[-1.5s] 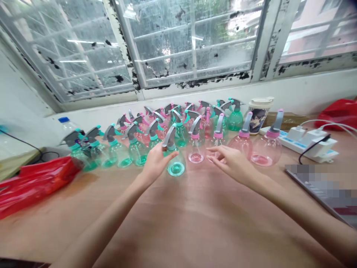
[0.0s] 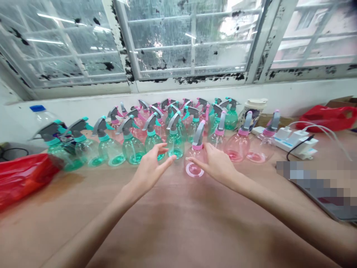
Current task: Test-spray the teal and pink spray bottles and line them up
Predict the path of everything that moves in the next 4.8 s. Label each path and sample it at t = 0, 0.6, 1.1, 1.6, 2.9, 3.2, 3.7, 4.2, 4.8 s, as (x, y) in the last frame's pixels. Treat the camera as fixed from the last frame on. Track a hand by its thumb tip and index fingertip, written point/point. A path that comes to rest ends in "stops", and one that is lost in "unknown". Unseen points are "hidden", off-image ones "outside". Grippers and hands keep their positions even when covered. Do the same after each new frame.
pink spray bottle: (196, 155) (185, 193) (186, 178) (188, 173) stops
left hand: (175, 156)/(168, 145) (201, 176)/(196, 151) (189, 164)/(195, 153) (190, 161)/(195, 157) (192, 160)/(196, 152) stops
right hand: (189, 158)/(200, 150) (179, 221)/(182, 182) (208, 183)/(204, 168) (208, 182)/(205, 168) (211, 183)/(205, 171) stops

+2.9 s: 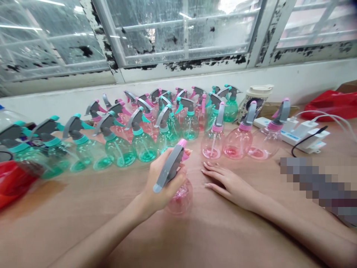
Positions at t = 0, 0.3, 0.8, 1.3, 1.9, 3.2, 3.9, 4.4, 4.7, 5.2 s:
left hand: (184, 168)/(189, 156) (184, 167)/(187, 160) (184, 167)/(186, 160) (184, 169)/(188, 159) (185, 168)/(187, 160) (185, 169)/(188, 157) (188, 167)/(186, 164) (185, 168)/(188, 156) (185, 169)/(188, 156) (185, 167)/(184, 165)

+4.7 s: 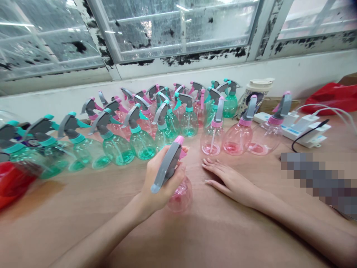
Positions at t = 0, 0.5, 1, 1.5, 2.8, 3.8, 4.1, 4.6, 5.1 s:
pink spray bottle: (176, 182) (176, 182) (177, 184) (178, 186) (188, 138) (190, 127) stops
pink spray bottle: (214, 131) (214, 131) (214, 131) (214, 131) (214, 131) (214, 131) (214, 131) (214, 147) (200, 194)
left hand: (183, 166)/(186, 153) (184, 164)/(183, 162) (184, 166)/(186, 155) (185, 164)/(187, 151) (168, 193)/(170, 180) (166, 187)/(166, 178) (163, 184)/(163, 176) (169, 184)/(168, 177) (213, 178)/(201, 150)

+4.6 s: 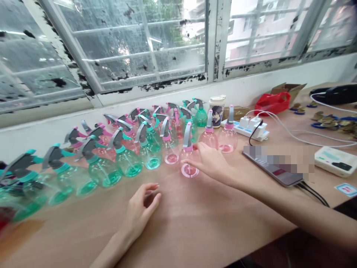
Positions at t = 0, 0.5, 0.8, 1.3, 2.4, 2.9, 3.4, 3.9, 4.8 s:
pink spray bottle: (189, 155) (178, 196) (167, 203) (167, 196) (166, 182) (166, 182) (166, 180) stops
left hand: (157, 195)/(156, 190) (186, 179)/(177, 159) (170, 182)/(170, 172) (169, 180)/(173, 163) (172, 175)/(174, 169) (173, 174)/(176, 170) (173, 174)/(177, 167) (173, 175)/(174, 169) (174, 173)/(178, 164)
right hand: (185, 158)/(193, 148) (173, 210)/(181, 188) (178, 222)/(173, 187) (197, 178)/(192, 170) stops

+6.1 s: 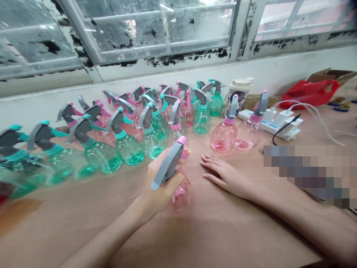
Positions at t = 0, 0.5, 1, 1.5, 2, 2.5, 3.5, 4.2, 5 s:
pink spray bottle: (177, 182) (176, 182) (176, 182) (176, 183) (177, 181) (177, 181) (177, 181) (178, 182) (194, 175)
left hand: (181, 170)/(185, 161) (180, 171)/(186, 158) (180, 171)/(186, 165) (181, 169)/(181, 168) (181, 171)/(190, 156) (180, 170)/(188, 164) (184, 166)/(185, 163) (181, 167)/(188, 155) (193, 175)/(185, 146)

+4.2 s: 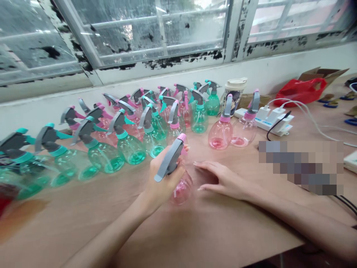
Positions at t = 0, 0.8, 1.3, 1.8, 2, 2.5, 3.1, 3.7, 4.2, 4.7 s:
pink spray bottle: (178, 176) (193, 170) (201, 136) (197, 128) stops
pink spray bottle: (222, 127) (222, 127) (222, 127) (222, 127) (222, 127) (222, 127) (223, 136) (186, 184) (178, 196) (173, 189)
left hand: (181, 163)/(187, 152) (192, 169)/(184, 144) (182, 169)/(184, 164) (182, 170)/(184, 165) (181, 169)/(183, 165) (182, 168)/(183, 165) (182, 169)/(182, 165) (196, 175)/(192, 150) (181, 181)/(188, 169) (175, 175)/(177, 168)
right hand: (200, 189)/(194, 166) (185, 188)/(190, 159) (197, 147)/(203, 129) (194, 138)/(201, 123) (195, 138)/(201, 121) (224, 128)/(228, 119) (218, 140)/(228, 136) (171, 202)/(186, 179) (206, 169)/(201, 162) (200, 171)/(196, 158)

